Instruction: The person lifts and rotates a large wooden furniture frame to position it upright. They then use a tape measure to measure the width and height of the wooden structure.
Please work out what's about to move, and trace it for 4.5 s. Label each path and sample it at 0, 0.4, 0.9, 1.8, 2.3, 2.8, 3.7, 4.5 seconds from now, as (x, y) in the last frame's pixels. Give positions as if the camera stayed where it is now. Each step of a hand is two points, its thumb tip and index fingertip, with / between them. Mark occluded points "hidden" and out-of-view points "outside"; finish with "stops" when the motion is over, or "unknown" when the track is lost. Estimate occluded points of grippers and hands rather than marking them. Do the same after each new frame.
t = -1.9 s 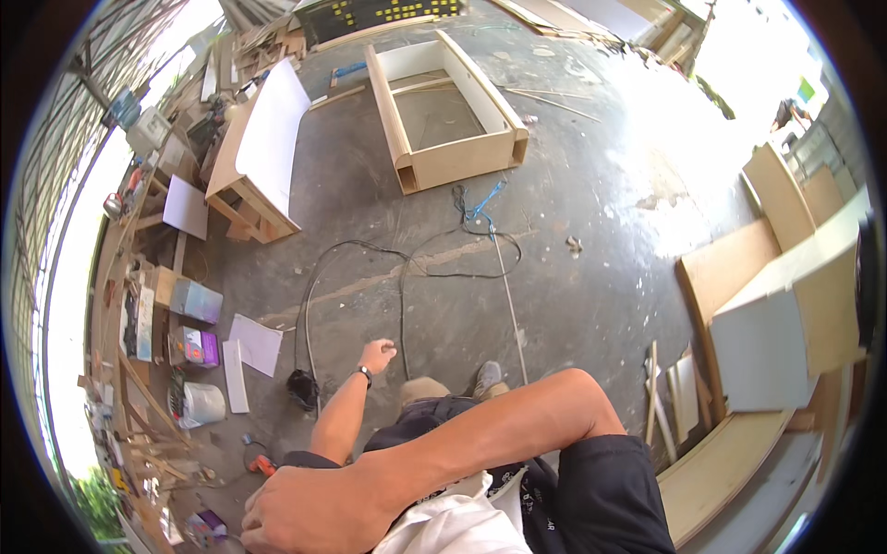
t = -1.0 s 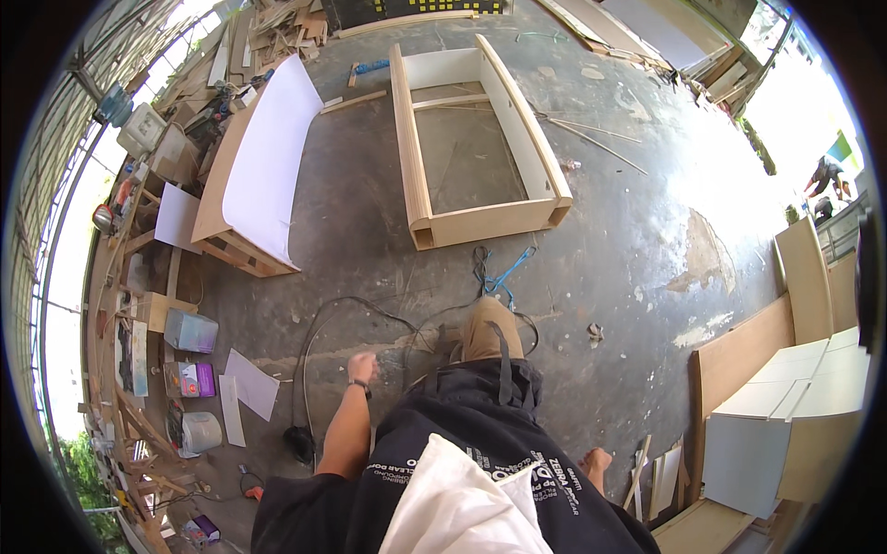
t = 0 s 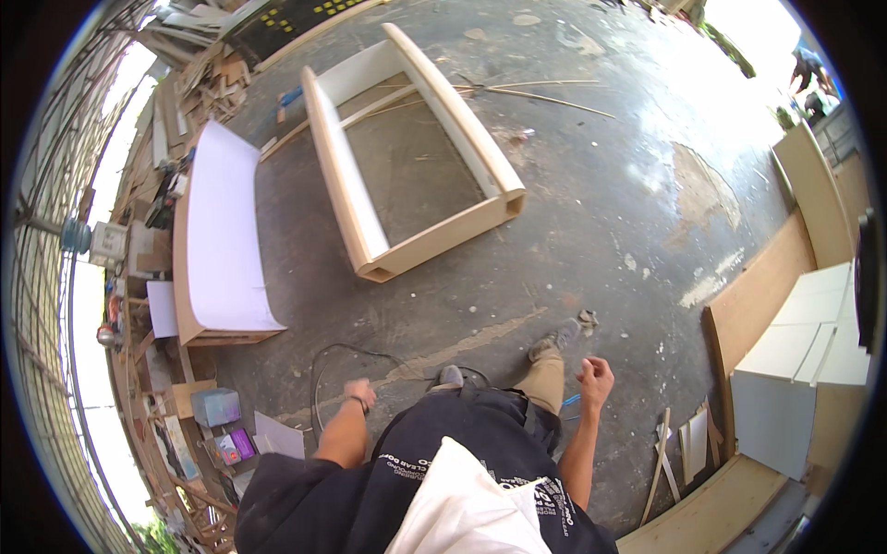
left hand: (367, 380)/(367, 385) (463, 172)/(461, 176) (434, 110)/(433, 118) (421, 5)/(417, 15) (396, 12)/(396, 18) (411, 12)/(412, 17) (419, 23)/(422, 25) (393, 25)/(403, 26)
right hand: (587, 360)/(586, 360) (554, 353)/(542, 327) (611, 121)/(585, 107) outside outside outside outside (301, 69)/(303, 73)

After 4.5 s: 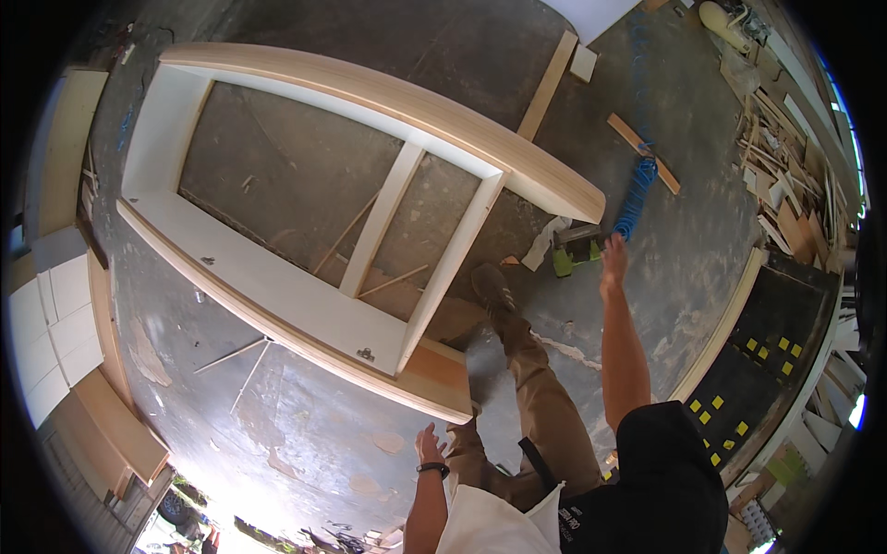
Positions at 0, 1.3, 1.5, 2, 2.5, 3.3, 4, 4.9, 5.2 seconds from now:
large wooden cabinet frame with white interior: (340, 222) (410, 255) (398, 252) (284, 241) (40, 191) hidden hidden hidden hidden
left hand: (432, 424)/(427, 427) (474, 407)/(442, 416) (472, 412)/(440, 420) (401, 551)/outside unknown
right hand: (618, 235)/(617, 234) (470, 233)/(460, 235) (469, 234)/(458, 236) (448, 201)/(435, 234) unknown

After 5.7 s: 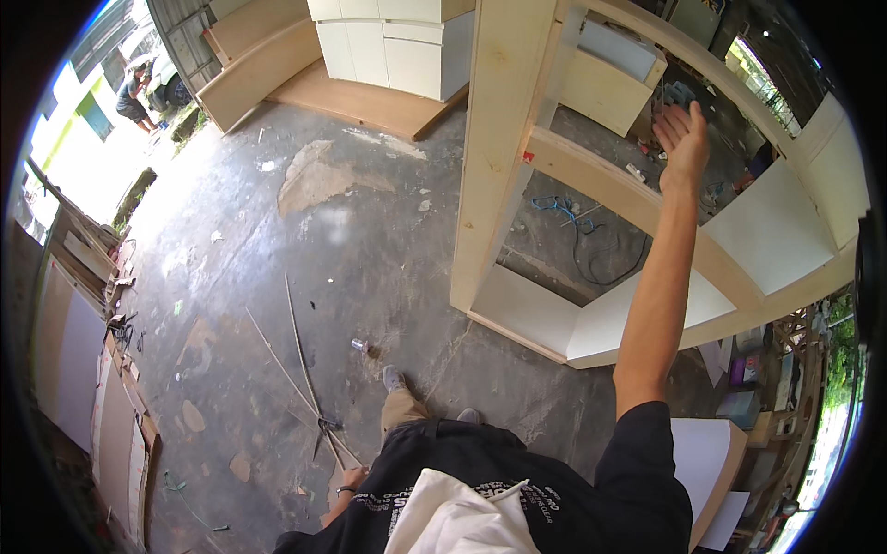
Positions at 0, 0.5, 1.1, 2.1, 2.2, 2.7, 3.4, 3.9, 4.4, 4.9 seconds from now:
large wooden cabinet frame with white interior: (631, 194) (631, 194) (660, 142) (628, 228) (608, 227) (608, 227) (608, 227) (608, 227) (608, 227) (646, 149)
left hand: (364, 463)/(365, 466) (295, 312)/(299, 315) (371, 7)/(365, 8) (479, 158)/(505, 145) (474, 149)/(498, 140) (492, 108)/(504, 109) (458, 121)/(456, 123) (546, 131)/(546, 137) (581, 139)/(577, 141) (617, 165)/(615, 168)
right hand: (695, 106)/(670, 106) (618, 65)/(603, 61) (581, 101)/(600, 113) (517, 99)/(564, 151) (476, 71)/(510, 117) (528, 3)/outside (461, 1)/(433, 8) outside outside outside

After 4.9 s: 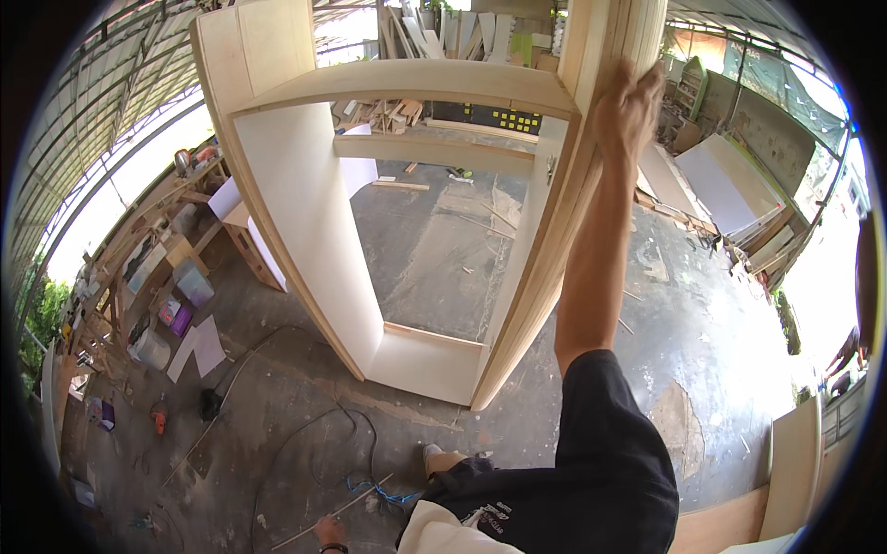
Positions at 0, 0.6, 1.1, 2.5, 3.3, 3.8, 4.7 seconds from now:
large wooden cabinet frame with white interior: (423, 208) (435, 172) (429, 160) (416, 143) (419, 137) (427, 134) (435, 158)
left hand: (325, 517)/(327, 519) (253, 318)/(254, 317) (245, 151)/(222, 146) (255, 145)/(229, 146) (251, 143)/(222, 145) (249, 142)/(223, 144) (242, 143)/(222, 147)
right hand: (650, 75)/(672, 81) (682, 18)/(717, 28) outside (714, 26)/(697, 31) (632, 97)/(654, 107) (613, 71)/(656, 58) (617, 149)/(633, 150)

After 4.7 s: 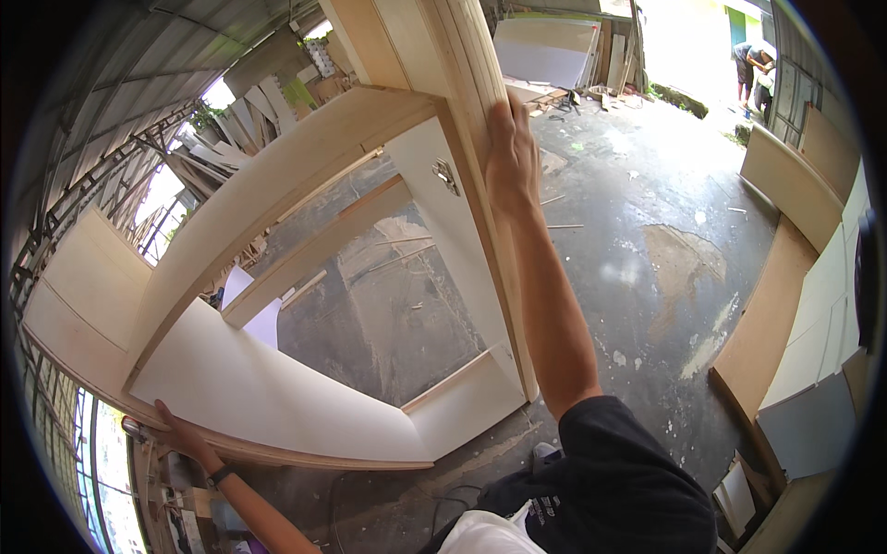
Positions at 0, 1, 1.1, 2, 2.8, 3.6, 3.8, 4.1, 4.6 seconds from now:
large wooden cabinet frame with white interior: (326, 263) (350, 268) (331, 278) (318, 289) (346, 309) (288, 358) (312, 350) (318, 353) (391, 299)
left hand: (156, 399)/(145, 414) (160, 407)/(159, 397) (159, 416)/(157, 409) (156, 414)/(153, 400) (157, 464)/(161, 448) (212, 437)/(208, 424) (272, 446)/(273, 434) (280, 438)/(288, 426) (244, 437)/(244, 426)
right hand: (503, 103)/(506, 91) (562, 258)/(552, 251) (562, 264)/(549, 259) (571, 331)/(568, 329) (555, 278)/(550, 272) (524, 232)/(534, 206) (498, 242)/(510, 214) (467, 242)/(479, 211) (459, 233)/(471, 200)

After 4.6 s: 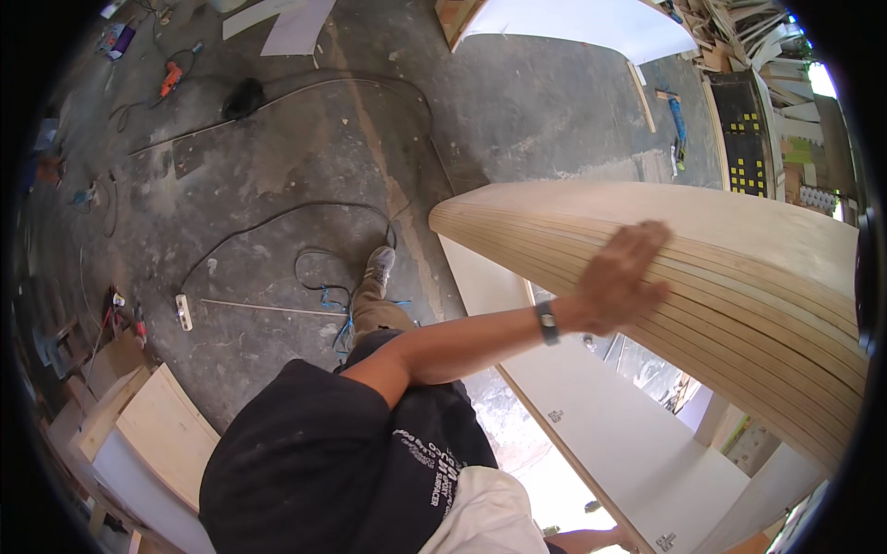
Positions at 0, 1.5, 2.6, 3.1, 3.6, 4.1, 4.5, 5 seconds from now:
large wooden cabinet frame with white interior: (651, 360) (737, 469) (705, 541) outside outside outside outside outside
right hand: (652, 503)/(660, 504) outside outside outside outside outside outside outside

